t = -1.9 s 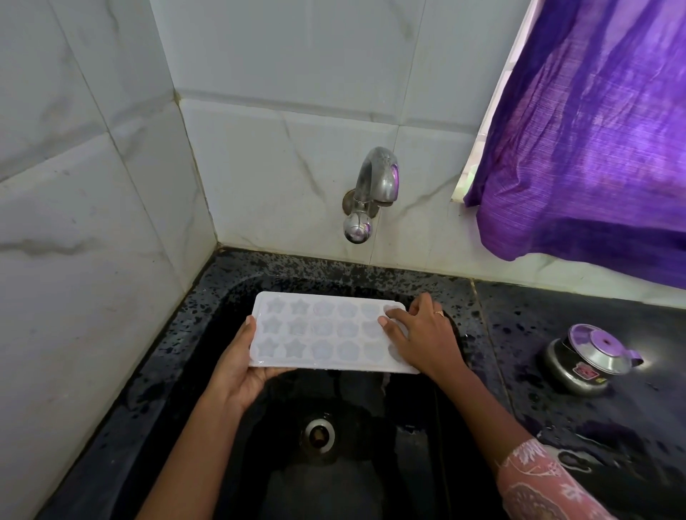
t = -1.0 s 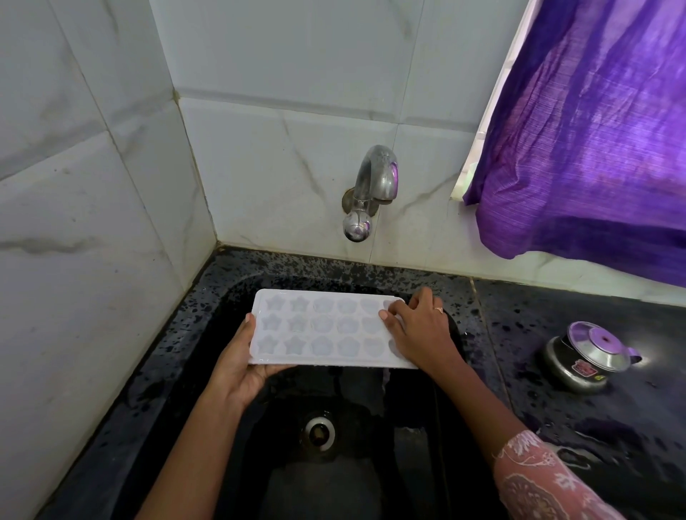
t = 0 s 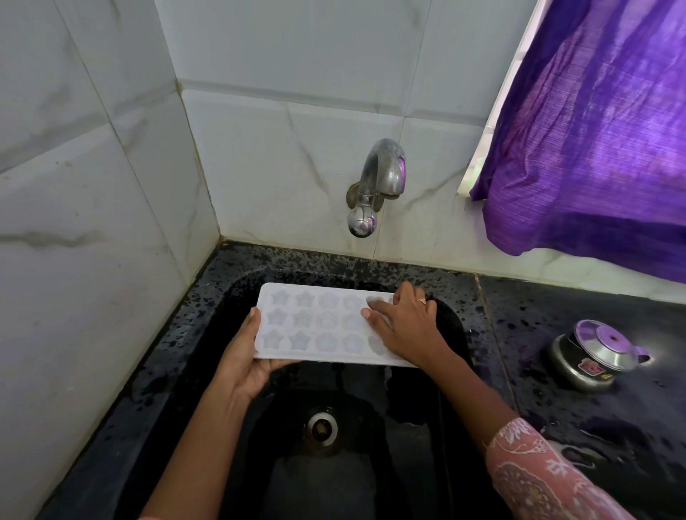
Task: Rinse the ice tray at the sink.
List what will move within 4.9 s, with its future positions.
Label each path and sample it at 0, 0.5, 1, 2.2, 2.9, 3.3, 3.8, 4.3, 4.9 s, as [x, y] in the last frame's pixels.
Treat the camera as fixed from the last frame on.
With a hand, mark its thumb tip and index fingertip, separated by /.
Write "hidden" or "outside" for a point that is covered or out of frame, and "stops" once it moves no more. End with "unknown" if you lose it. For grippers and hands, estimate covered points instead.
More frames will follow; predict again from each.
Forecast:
right hand: [364, 307]/[368, 297] [368, 303]/[370, 296] [369, 305]/[375, 299] [341, 296]/[347, 298] [342, 293]/[346, 291] [330, 297]/[326, 290] [328, 292]/[330, 294] [327, 294]/[327, 296] [299, 298]/[299, 292]

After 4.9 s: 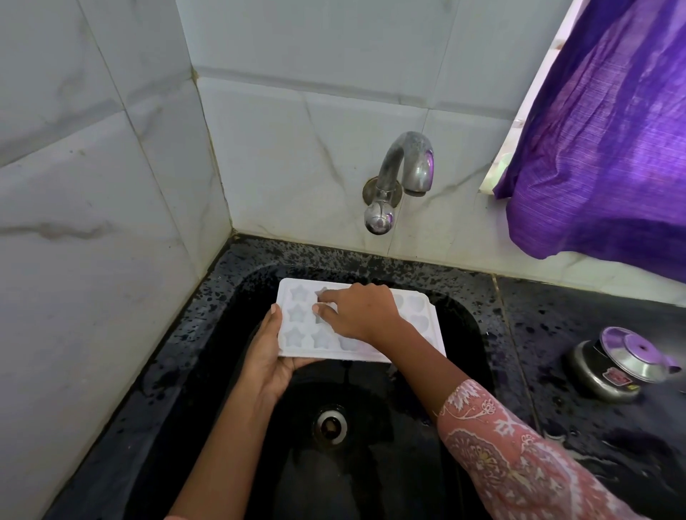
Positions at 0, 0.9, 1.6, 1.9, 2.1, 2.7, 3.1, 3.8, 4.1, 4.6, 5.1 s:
white plastic ice tray: [359, 322] [360, 322] [359, 322] [360, 321] [360, 321] [347, 318] [345, 317] [343, 318] [346, 318] stops
left hand: [282, 302]/[302, 300] [282, 303]/[301, 301] [284, 300]/[308, 305] [285, 300]/[309, 304] [284, 300]/[307, 305] [265, 302]/[286, 298] stops
right hand: [313, 296]/[313, 289] [317, 291]/[318, 286] [292, 296]/[291, 290] [289, 291]/[292, 285] [288, 295]/[290, 291] [394, 303]/[395, 290] [399, 321]/[402, 306] [393, 321]/[399, 312] [402, 315]/[406, 312] [377, 321]/[381, 309] [379, 318]/[381, 309]

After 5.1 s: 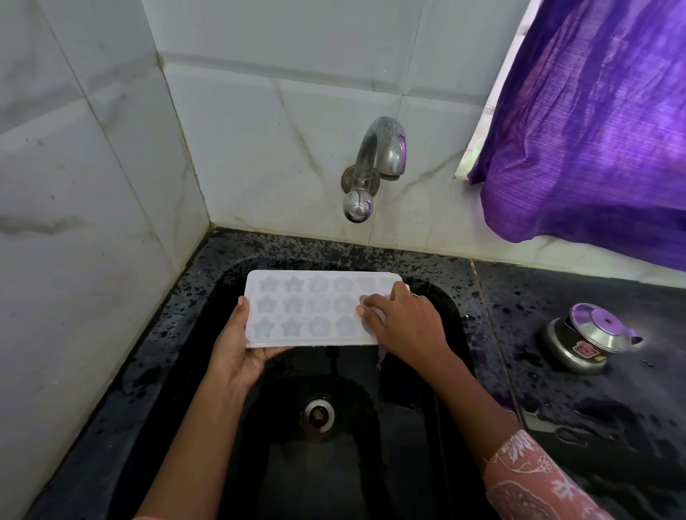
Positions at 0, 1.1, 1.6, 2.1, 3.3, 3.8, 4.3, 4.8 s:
left hand: [247, 294]/[271, 291] [248, 291]/[271, 289] [250, 293]/[271, 290] [249, 292]/[270, 290] [255, 293]/[279, 292] [258, 293]/[281, 293] stops
right hand: [360, 305]/[362, 296] [335, 310]/[338, 296] [338, 308]/[341, 298] [336, 312]/[337, 301] [316, 310]/[322, 299] [320, 310]/[324, 300] [297, 313]/[300, 298] [297, 311]/[299, 300]

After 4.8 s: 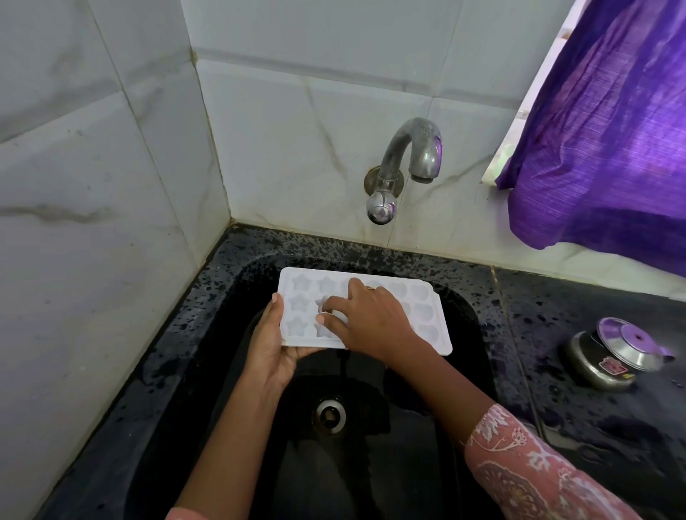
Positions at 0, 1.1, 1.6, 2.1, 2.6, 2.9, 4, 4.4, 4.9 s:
white plastic ice tray: [362, 310] [359, 308] [359, 310] [354, 308] [349, 308] [339, 306] stops
left hand: [281, 291]/[305, 292] [277, 290]/[301, 290] [277, 291]/[302, 292] [273, 289]/[299, 293] [265, 291]/[290, 291] [255, 290]/[278, 288] stops
right hand: [318, 311]/[319, 299] [313, 309]/[318, 293] [283, 313]/[289, 296] [282, 312]/[289, 295] [291, 310]/[293, 290] [356, 308]/[357, 288] [393, 327]/[398, 322] [394, 332]/[402, 333] [393, 331]/[396, 326]

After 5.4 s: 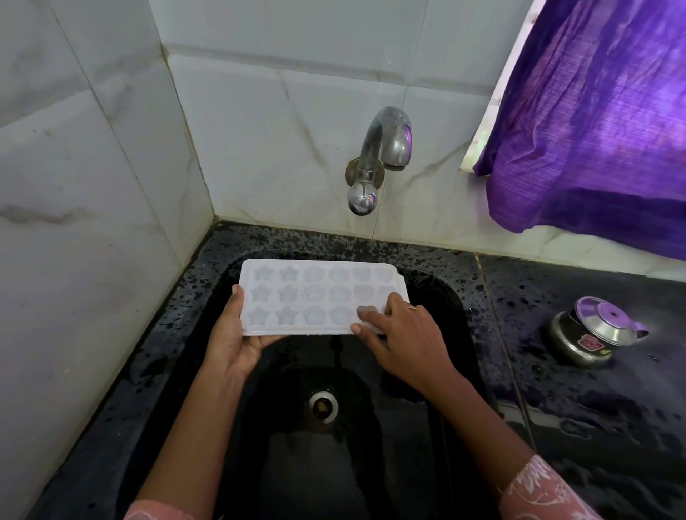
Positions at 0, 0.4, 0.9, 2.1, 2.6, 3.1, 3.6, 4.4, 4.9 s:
white plastic ice tray: [326, 297] [328, 300] [325, 300] [331, 300] [330, 299] [333, 299] [337, 304] [339, 301] [340, 299]
left hand: [240, 282]/[266, 281] [242, 285]/[267, 283] [240, 286]/[265, 286] [245, 286]/[272, 287] [245, 285]/[271, 285] [247, 285]/[278, 285] [251, 288]/[279, 289] [254, 286]/[283, 287] [256, 284]/[284, 285]
right hand: [356, 323]/[359, 311] [357, 318]/[363, 311] [355, 324]/[362, 319] [330, 326]/[339, 317] [333, 320]/[340, 311] [305, 330]/[316, 315] [312, 328]/[320, 318] [289, 335]/[294, 313] [286, 330]/[296, 314]

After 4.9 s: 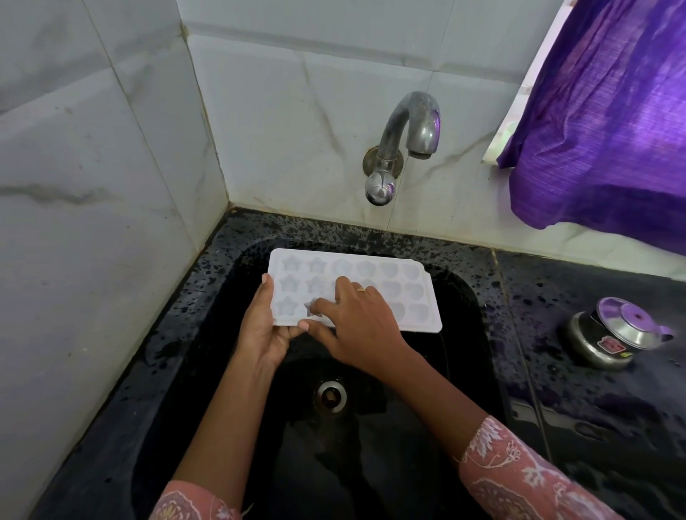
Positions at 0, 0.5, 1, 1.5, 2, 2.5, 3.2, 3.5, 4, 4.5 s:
white plastic ice tray: [354, 289] [353, 291] [351, 289] [351, 290] [349, 287] [350, 290] [352, 303] [357, 308] [366, 302] [372, 320]
left hand: [270, 272]/[297, 274] [267, 273]/[294, 275] [264, 272]/[291, 273] [267, 272]/[300, 275] [264, 272]/[297, 275] [264, 274]/[295, 277] [274, 287]/[290, 287] [281, 296]/[290, 293] [290, 303]/[286, 302] [286, 325]/[282, 338]
right hand: [300, 319]/[310, 303] [299, 320]/[310, 308] [300, 318]/[309, 305] [272, 317]/[281, 302] [269, 314]/[284, 302] [292, 301]/[294, 286] [423, 303]/[418, 293] [427, 315]/[427, 305] [449, 324]/[449, 316] [470, 333]/[454, 315]

